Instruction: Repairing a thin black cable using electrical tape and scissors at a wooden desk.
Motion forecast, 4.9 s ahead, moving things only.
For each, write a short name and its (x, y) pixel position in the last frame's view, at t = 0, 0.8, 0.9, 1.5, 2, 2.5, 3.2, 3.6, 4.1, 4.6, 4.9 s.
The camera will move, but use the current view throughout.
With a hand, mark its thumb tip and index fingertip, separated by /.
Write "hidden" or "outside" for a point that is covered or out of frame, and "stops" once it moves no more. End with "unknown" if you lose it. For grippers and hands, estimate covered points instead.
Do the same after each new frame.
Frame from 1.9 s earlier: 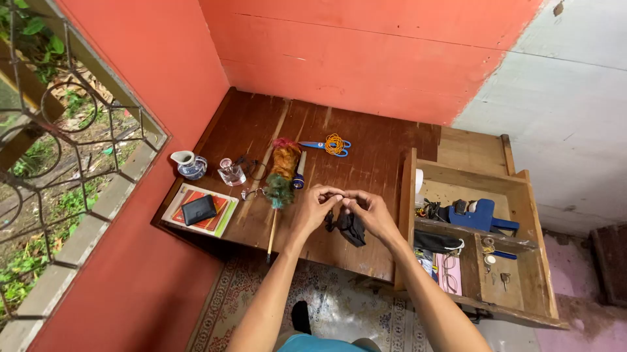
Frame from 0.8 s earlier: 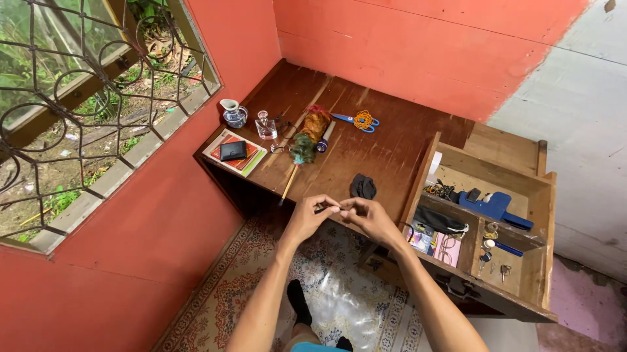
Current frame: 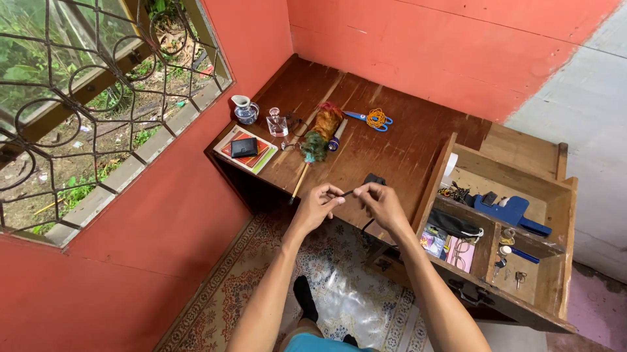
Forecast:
flat black cable: (349, 193) (352, 207) (359, 204) (396, 203) (364, 206) (345, 180) (328, 145) (331, 133) (335, 127) (333, 128) (337, 134)
left hand: (342, 199)/(342, 196) (338, 202)/(340, 203) (325, 194)/(328, 195) (360, 210)/(364, 214) (346, 209)/(348, 207) (341, 182)/(343, 182) (314, 149)/(318, 150) (318, 148)/(325, 150) (323, 139)/(330, 140) (327, 134)/(337, 133) (333, 135)/(342, 141)
right hand: (356, 191)/(357, 199) (364, 206)/(365, 209) (374, 201)/(378, 213) (405, 193)/(406, 207) (391, 211)/(391, 210) (351, 178)/(351, 184) (333, 137)/(336, 136) (340, 126)/(341, 130) (343, 123)/(343, 122) (343, 128)/(342, 126) (346, 134)/(342, 129)

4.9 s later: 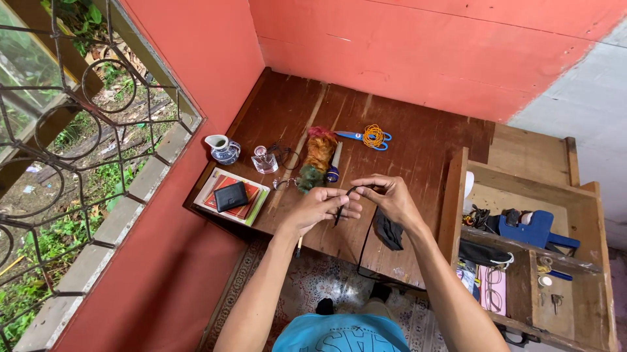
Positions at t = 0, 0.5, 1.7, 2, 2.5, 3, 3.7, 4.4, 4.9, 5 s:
flat black cable: (350, 192) (340, 193) (365, 221) (348, 206) (335, 186) (322, 184) (356, 220) (332, 193) (328, 176) (325, 175)
left hand: (347, 197)/(357, 198) (330, 171)/(330, 154) (356, 232)/(375, 230) (345, 200)/(360, 191) (328, 174)/(335, 161) (318, 167)/(322, 155) (349, 227)/(360, 227) (325, 183)/(342, 176) (314, 163)/(322, 151) (310, 159)/(315, 149)
right hand: (360, 190)/(354, 183) (347, 212)/(342, 209) (382, 183)/(383, 196) (362, 206)/(353, 191) (353, 204)/(351, 196) (350, 214)/(344, 222) (402, 168)/(397, 179) (359, 195)/(355, 180) (353, 200)/(346, 203) (350, 206)/(344, 213)

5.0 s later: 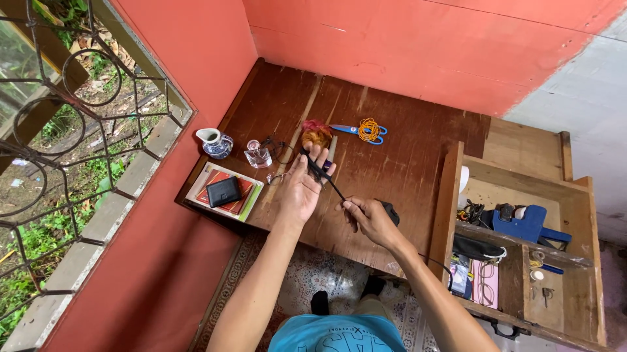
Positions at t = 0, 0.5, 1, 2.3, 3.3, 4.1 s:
flat black cable: (319, 172) (335, 193) (346, 211) (306, 170) (327, 207) (326, 197)
left hand: (303, 156)/(309, 146) (324, 189)/(334, 176) (342, 217)/(351, 223) (290, 157)/(302, 145) (322, 198)/(337, 211) (317, 179)/(335, 188)
right hand: (345, 205)/(339, 212) (371, 190)/(367, 209) (400, 164)/(398, 181) (340, 214)/(339, 219) (388, 173)/(389, 190) (339, 211)/(332, 201)

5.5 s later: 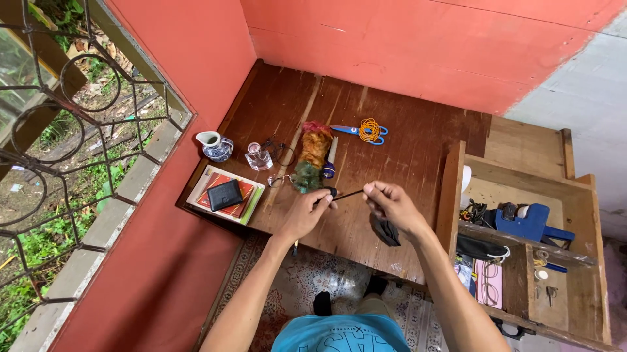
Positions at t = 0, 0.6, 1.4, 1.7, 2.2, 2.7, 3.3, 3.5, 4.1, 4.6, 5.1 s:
flat black cable: (332, 196) (339, 207) (340, 208) (344, 205) (336, 207) (342, 204) (338, 208) (337, 208) (339, 205) (338, 201) (344, 214)
left hand: (331, 197)/(336, 198) (338, 203)/(341, 215) (336, 208)/(334, 196) (336, 207)/(336, 191) (331, 202)/(332, 192) (331, 192)/(336, 184) (333, 195)/(338, 189) (333, 195)/(335, 187) (333, 194)/(334, 187) (336, 199)/(338, 186) (346, 210)/(346, 199)
right hand: (368, 187)/(369, 204) (352, 220)/(346, 206) (351, 210)/(350, 208) (355, 205)/(354, 204) (362, 201)/(361, 198) (355, 204)/(350, 201) (350, 212)/(345, 210) (355, 201)/(350, 195) (349, 207)/(347, 198) (352, 198)/(351, 201) (363, 192)/(357, 200)

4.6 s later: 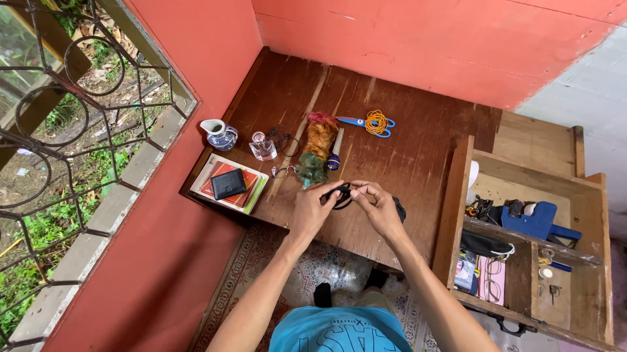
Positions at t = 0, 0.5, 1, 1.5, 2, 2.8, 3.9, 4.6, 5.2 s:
flat black cable: (341, 196) (347, 209) (351, 214) (341, 207) (338, 202) (363, 213) (490, 184) (491, 185) (492, 179)
left hand: (339, 194)/(341, 181) (349, 206)/(349, 194) (351, 213)/(358, 196) (342, 203)/(343, 193) (336, 194)/(338, 188) (365, 207)/(368, 197) (485, 173)/(481, 169) (472, 182)/(468, 185) (478, 181)/(473, 180)
right hand: (355, 193)/(354, 196) (366, 187)/(360, 195) (360, 196)/(357, 197) (346, 210)/(357, 185) (345, 206)/(351, 196) (379, 207)/(380, 208) (495, 185)/(502, 181) (493, 187)/(498, 184) (494, 188)/(499, 177)

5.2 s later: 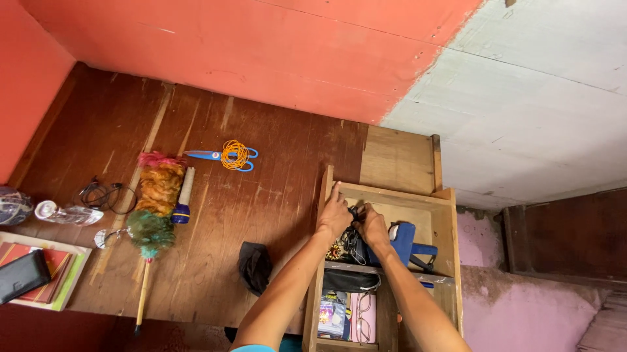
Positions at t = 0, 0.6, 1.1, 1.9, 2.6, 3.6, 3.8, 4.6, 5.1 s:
flat black cable: (355, 213) (347, 216) (341, 218) (341, 218) (341, 218) hidden hidden hidden hidden
coiled orange cord: (234, 154) (234, 154) (234, 154) (256, 170) (354, 209) (351, 217) stops
left hand: (342, 218)/(339, 215) (284, 216)/(293, 211) (205, 171)/(206, 153) (245, 168)/(243, 162) (344, 198)/(341, 189) (335, 213)/(343, 204) (289, 202)/(296, 194) (203, 158)/(209, 146) (216, 163)/(215, 150)
right hand: (355, 224)/(360, 212) (333, 195)/(333, 191) (234, 171)/(236, 161) (260, 175)/(260, 168) (368, 206)/(366, 203) (372, 207)/(372, 202) (343, 191)/(343, 186) (227, 168)/(233, 139) (232, 166)/(235, 132)

